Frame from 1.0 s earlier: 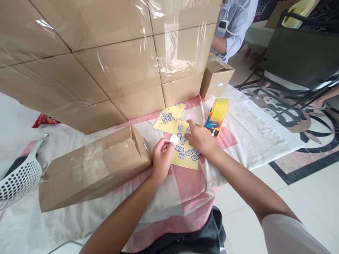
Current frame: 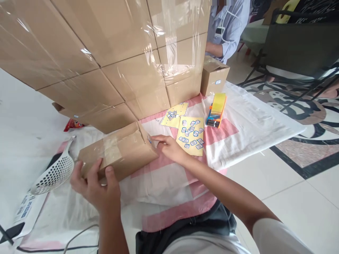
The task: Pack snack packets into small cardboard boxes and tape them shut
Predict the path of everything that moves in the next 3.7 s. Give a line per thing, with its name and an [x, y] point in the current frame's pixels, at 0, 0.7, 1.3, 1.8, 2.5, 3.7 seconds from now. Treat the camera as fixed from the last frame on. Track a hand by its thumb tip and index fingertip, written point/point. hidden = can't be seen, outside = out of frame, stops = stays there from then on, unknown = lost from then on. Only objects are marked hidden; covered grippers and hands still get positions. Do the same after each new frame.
small taped cardboard box: [118, 152] [116, 156] [120, 163] [309, 107] [220, 82] [217, 77]
orange and blue tape dispenser with yellow tape: [216, 110] [216, 110] [216, 110] [218, 108] [155, 126] [212, 108]
small white and blue label sticker: [150, 139] hidden hidden hidden hidden [215, 85]
right hand: [158, 146]/[145, 140] [145, 158]/[141, 142] [149, 179]/[161, 127] [293, 127]/outside [214, 100]/[244, 78] [198, 118]/[202, 112]

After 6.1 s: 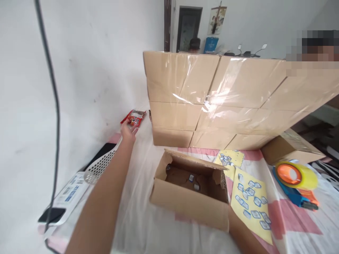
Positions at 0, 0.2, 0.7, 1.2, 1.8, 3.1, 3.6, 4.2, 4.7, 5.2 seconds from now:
small cardboard box with worn flaps: hidden hidden hidden [176, 191] [180, 177] [183, 173] [180, 177] [170, 177] [170, 176] [170, 179]
red snack packet: [133, 118] [135, 118] [148, 130] [188, 165] [205, 190] [199, 186] [199, 186] [188, 177] [195, 188] hidden
left hand: [127, 120]/[130, 117] [140, 116]/[140, 117] unknown

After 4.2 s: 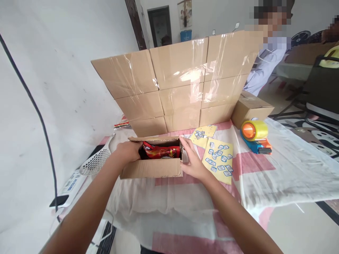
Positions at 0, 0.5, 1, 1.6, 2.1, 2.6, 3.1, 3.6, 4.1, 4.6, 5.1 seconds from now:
small white and blue label sticker: hidden hidden hidden hidden [213, 144] [195, 149] [180, 156] [179, 155] [179, 154] [180, 156] [181, 157]
left hand: [140, 157]/[145, 146] [132, 154]/[134, 139] [131, 158]/[121, 150] [153, 163]/[148, 152] [154, 165]/[148, 152] [153, 165]/[147, 152] [152, 165]/[146, 154] [152, 164]/[146, 155] [152, 165]/[145, 157] [151, 168]/[148, 158] [144, 173]/[139, 166]
right hand: [177, 162]/[179, 136] [174, 163]/[178, 135] [174, 165]/[172, 135] [244, 162]/[239, 156] [215, 147]/[212, 146] [194, 150]/[196, 150] [182, 162]/[176, 154] [182, 173]/[177, 154] [182, 171]/[178, 151] [175, 177]/[182, 136] [248, 143]/[262, 130]

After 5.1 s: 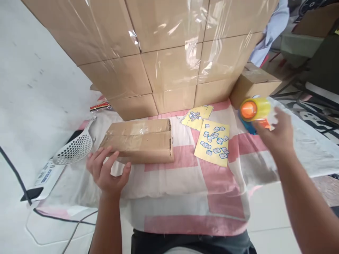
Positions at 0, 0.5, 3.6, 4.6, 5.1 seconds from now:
orange and blue tape dispenser with yellow tape: [255, 114] [251, 117] [257, 155] [283, 182] hidden
strip of clear tape: hidden hidden [248, 196] [259, 201] [244, 202]
left hand: [128, 161]/[121, 154] [148, 179]/[145, 177] [245, 202]/[246, 200] [255, 195]/[250, 196] [244, 203]/[243, 210]
right hand: [248, 123]/[265, 108] [257, 101]/[246, 109] [275, 124]/[262, 130] [267, 152]/[250, 156] unknown

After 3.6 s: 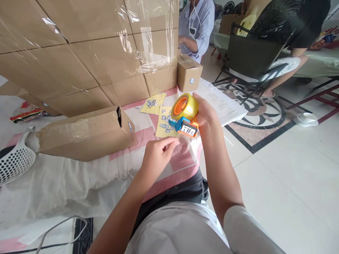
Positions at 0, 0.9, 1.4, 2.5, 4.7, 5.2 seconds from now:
small cardboard box with worn flaps: [86, 134] [86, 134] [86, 134] [86, 134] [185, 53] [236, 81]
orange and blue tape dispenser with yellow tape: [184, 114] [178, 116] hidden [166, 89] hidden [195, 88]
strip of clear tape: [183, 142] [182, 138] [181, 146] [127, 132] hidden hidden
left hand: [178, 144]/[181, 144] [179, 136]/[179, 139] [180, 146]/[180, 151] [128, 134]/[130, 134] [149, 120]/[150, 109] [196, 101]/[191, 92]
right hand: [191, 92]/[185, 98] [178, 106]/[173, 113] unknown

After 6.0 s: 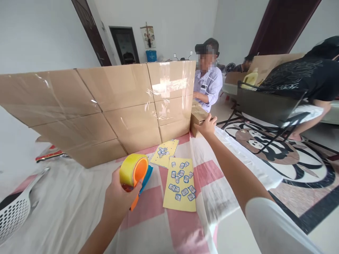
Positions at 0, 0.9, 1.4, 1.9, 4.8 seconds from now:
small open cardboard box: [42, 139] [42, 139] [42, 139] [42, 139] [84, 209]
orange and blue tape dispenser with yellow tape: [136, 176] [100, 174] [117, 165] [169, 151] [192, 146]
left hand: [142, 179]/[127, 167] [109, 175]/[91, 169] [122, 169]/[110, 158] [174, 154]/[164, 146] [31, 223]/[40, 230]
right hand: [195, 125]/[209, 114] [203, 174]/[202, 167] [199, 173]/[201, 166] [181, 168]/[179, 160] unknown

